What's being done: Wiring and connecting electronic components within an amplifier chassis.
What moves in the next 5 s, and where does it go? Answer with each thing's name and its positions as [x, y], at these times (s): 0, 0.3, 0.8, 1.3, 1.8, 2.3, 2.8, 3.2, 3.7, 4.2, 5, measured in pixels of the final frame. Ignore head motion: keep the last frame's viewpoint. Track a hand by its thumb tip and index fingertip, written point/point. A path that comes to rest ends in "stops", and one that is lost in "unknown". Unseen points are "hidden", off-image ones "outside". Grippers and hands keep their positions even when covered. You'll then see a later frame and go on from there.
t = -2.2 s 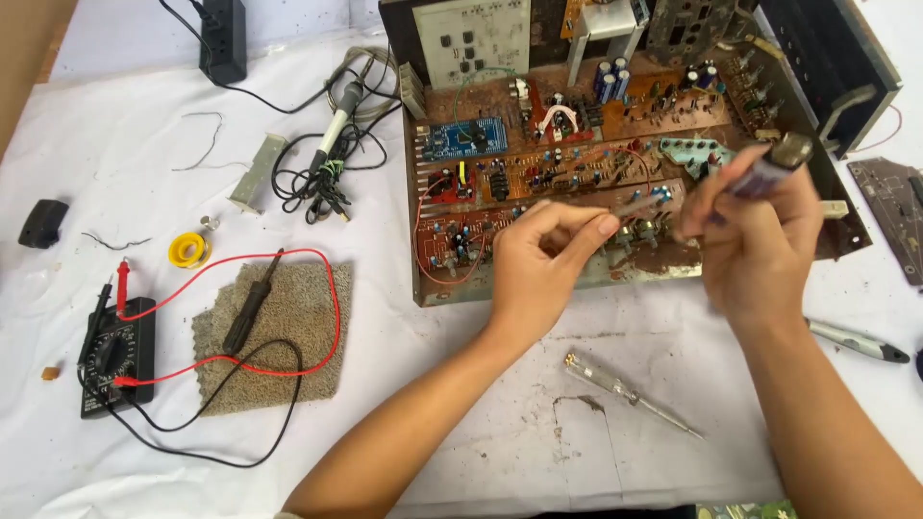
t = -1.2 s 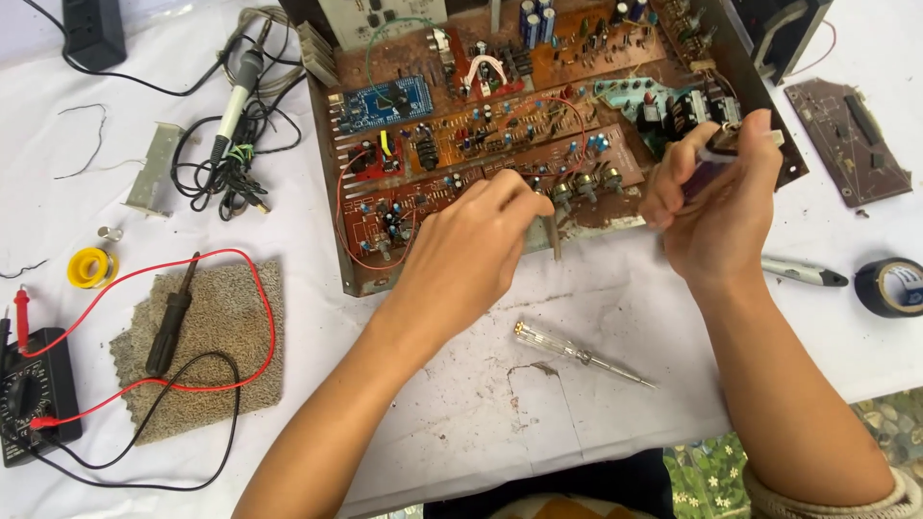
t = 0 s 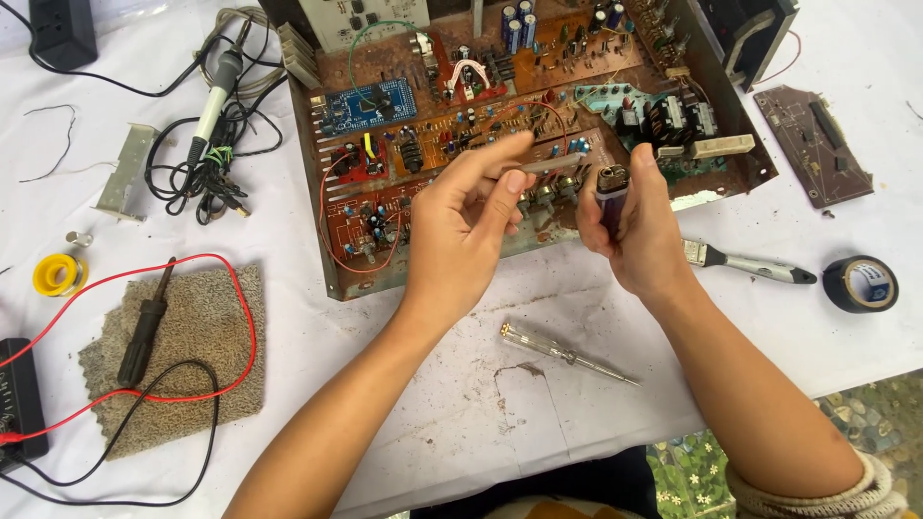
translucent glue stick: [545, 166] [547, 165] [545, 169] [531, 172] [527, 170] [544, 186] [545, 190] stops
left hand: [520, 177]/[528, 136] [510, 175]/[516, 165] [512, 177]/[506, 171] [497, 187]/[493, 174] [495, 186]/[495, 175] [509, 194]/[512, 187] [508, 195]/[515, 196] [511, 194]/[517, 200] [510, 196]/[516, 203] stops
right hand: [643, 147]/[595, 217] [626, 161]/[601, 225] [611, 164]/[598, 234] [598, 178]/[600, 243] [611, 179]/[605, 235] [607, 181]/[603, 237] [611, 181]/[606, 236] [610, 178]/[603, 232] [612, 178]/[605, 235] [615, 174]/[608, 232] [607, 183]/[602, 239]

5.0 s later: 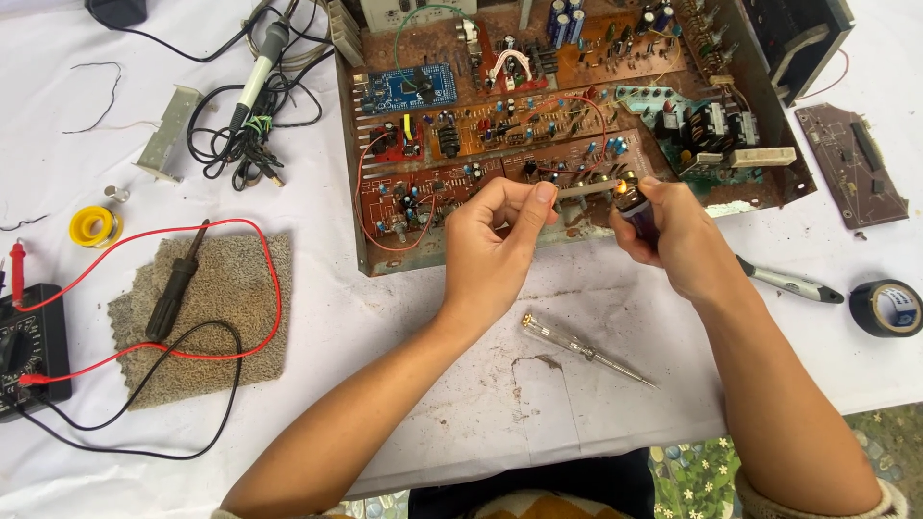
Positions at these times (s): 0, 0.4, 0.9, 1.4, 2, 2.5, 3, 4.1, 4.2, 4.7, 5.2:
translucent glue stick: [583, 190] [581, 190] [580, 189] [579, 193] [576, 188] [511, 106] [505, 18] [515, 1] outside outside [491, 27]
purple lighter: [637, 212] [636, 211] [637, 212] [641, 214] [658, 213] [613, 279] [623, 282] stops
left hand: [547, 185]/[550, 200] [545, 185]/[549, 200] [542, 187]/[547, 198] [545, 188]/[550, 207] [539, 189]/[544, 209] [476, 110]/[477, 136] [482, 12]/[450, 30] [425, 15]/[444, 22] [420, 9]/[445, 24] [429, 9]/[428, 27] [441, 13]/[437, 27]
right hand: [642, 184]/[631, 239] [644, 186]/[633, 240] [644, 187]/[633, 241] [645, 183]/[635, 237] [677, 170]/[645, 240] [608, 301]/[608, 268] [513, 33]/[498, 15] [518, 9]/outside [520, 4]/outside [512, 4]/outside [490, 27]/[489, 25]

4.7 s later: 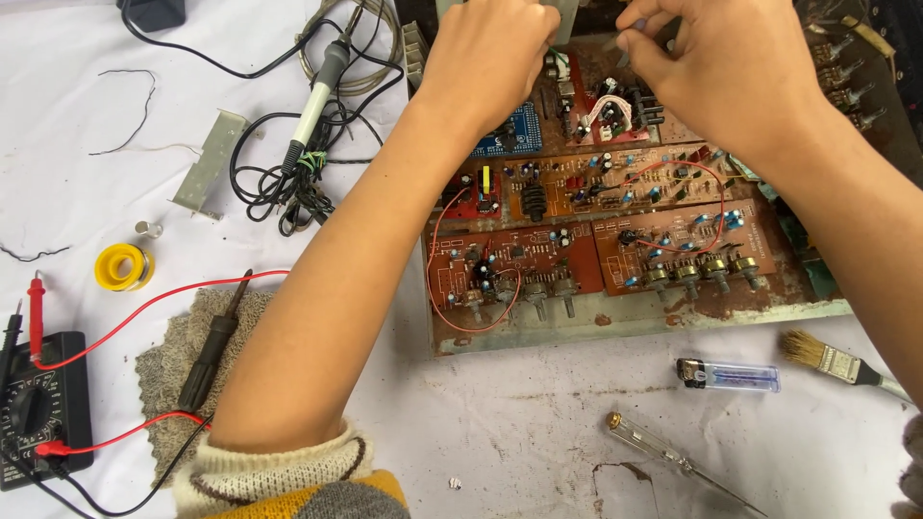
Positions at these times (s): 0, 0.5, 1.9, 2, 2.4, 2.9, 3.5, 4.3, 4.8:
translucent glue stick: [629, 33] [597, 63] [576, 70] [576, 69] [579, 54] [575, 75] [575, 72] [578, 57] [570, 75]
left hand: [521, 33]/[518, 54] [535, 38]/[528, 55] [533, 50]/[527, 58] [531, 48]/[528, 60] [509, 61]/[533, 66] [500, 66]/[515, 74] [510, 68]/[525, 81] [517, 56]/[528, 64] [522, 68]/[528, 81]
right hand: [629, 38]/[633, 24] [596, 62]/[595, 60] [583, 54]/[599, 60] [579, 54]/[599, 58] [581, 62]/[585, 62] [589, 70]/[582, 64] [592, 57]/[590, 59] [582, 64]/[586, 61] [579, 54]/[612, 71]

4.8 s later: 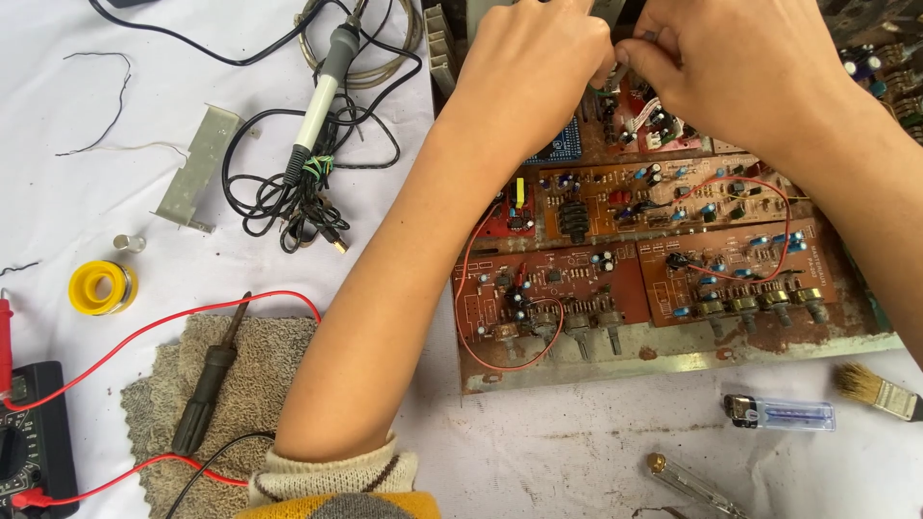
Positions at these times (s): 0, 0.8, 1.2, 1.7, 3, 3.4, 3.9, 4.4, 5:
translucent glue stick: [617, 75] [623, 74] [624, 75] [625, 74] [641, 63] [620, 75] [637, 67] [646, 67] [650, 68]
left hand: [565, 67]/[572, 83] [560, 70]/[587, 87] [552, 70]/[564, 97] [577, 55]/[572, 84] [555, 60]/[559, 89] [556, 53]/[565, 87] [545, 58]/[565, 90] [549, 69]/[565, 94] [551, 64]/[566, 91]
right hand: [630, 51]/[668, 73] [635, 53]/[670, 68] [638, 49]/[691, 74] [643, 47]/[686, 75] [650, 43]/[691, 64] [646, 49]/[695, 73] [629, 83]/[651, 97] [639, 71]/[660, 86] [637, 75]/[657, 85]

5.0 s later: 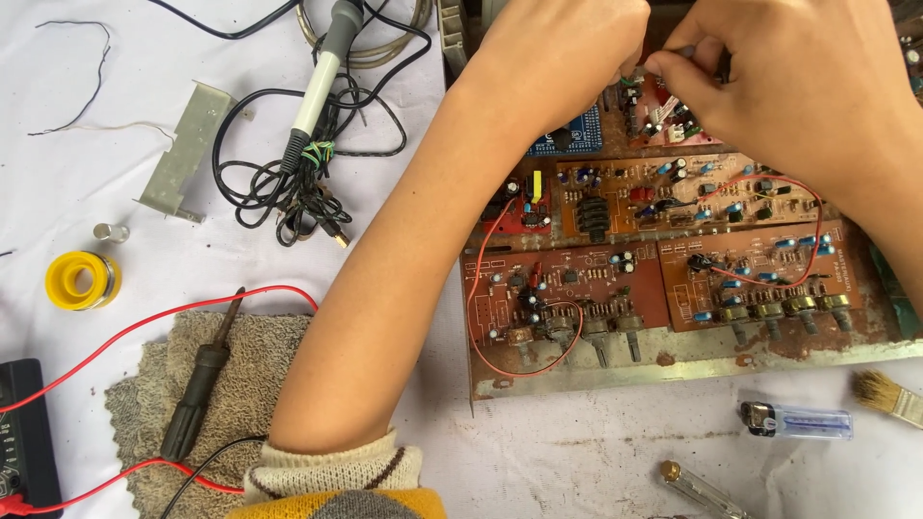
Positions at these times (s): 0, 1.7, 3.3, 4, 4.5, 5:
translucent glue stick: [678, 55] hidden [677, 46] [672, 46] [662, 60] [757, 47]
left hand: [570, 47]/[586, 77] [568, 25]/[584, 53] [585, 15]/[599, 18] [596, 43]/[580, 65] [584, 42]/[569, 68] [620, 41]/[570, 49]

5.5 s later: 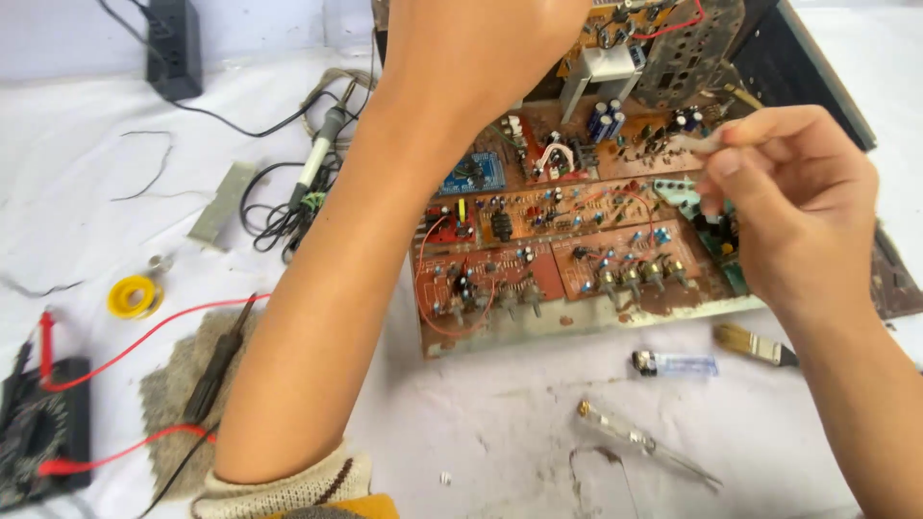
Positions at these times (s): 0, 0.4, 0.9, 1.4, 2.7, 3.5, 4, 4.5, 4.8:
translucent glue stick: [701, 144] [686, 358] [356, 316] hidden hidden hidden hidden hidden hidden
clear tester screwdriver: [645, 443] [645, 443] [645, 443] [638, 442] [553, 95] [556, 94] [549, 107] stops
left hand: [576, 25]/[556, 37] [616, 462]/[627, 393] [374, 327]/[358, 342] [425, 306]/[402, 326] [489, 129]/[502, 138] [496, 133]/[508, 146] stops
right hand: [712, 155]/[723, 145] [699, 393]/[725, 415] [729, 403]/[714, 400] [650, 466]/[646, 422] [560, 83]/[553, 87] [572, 82]/[563, 96] [560, 92]/[550, 97] [559, 84]/[552, 91] [556, 82]/[552, 89]

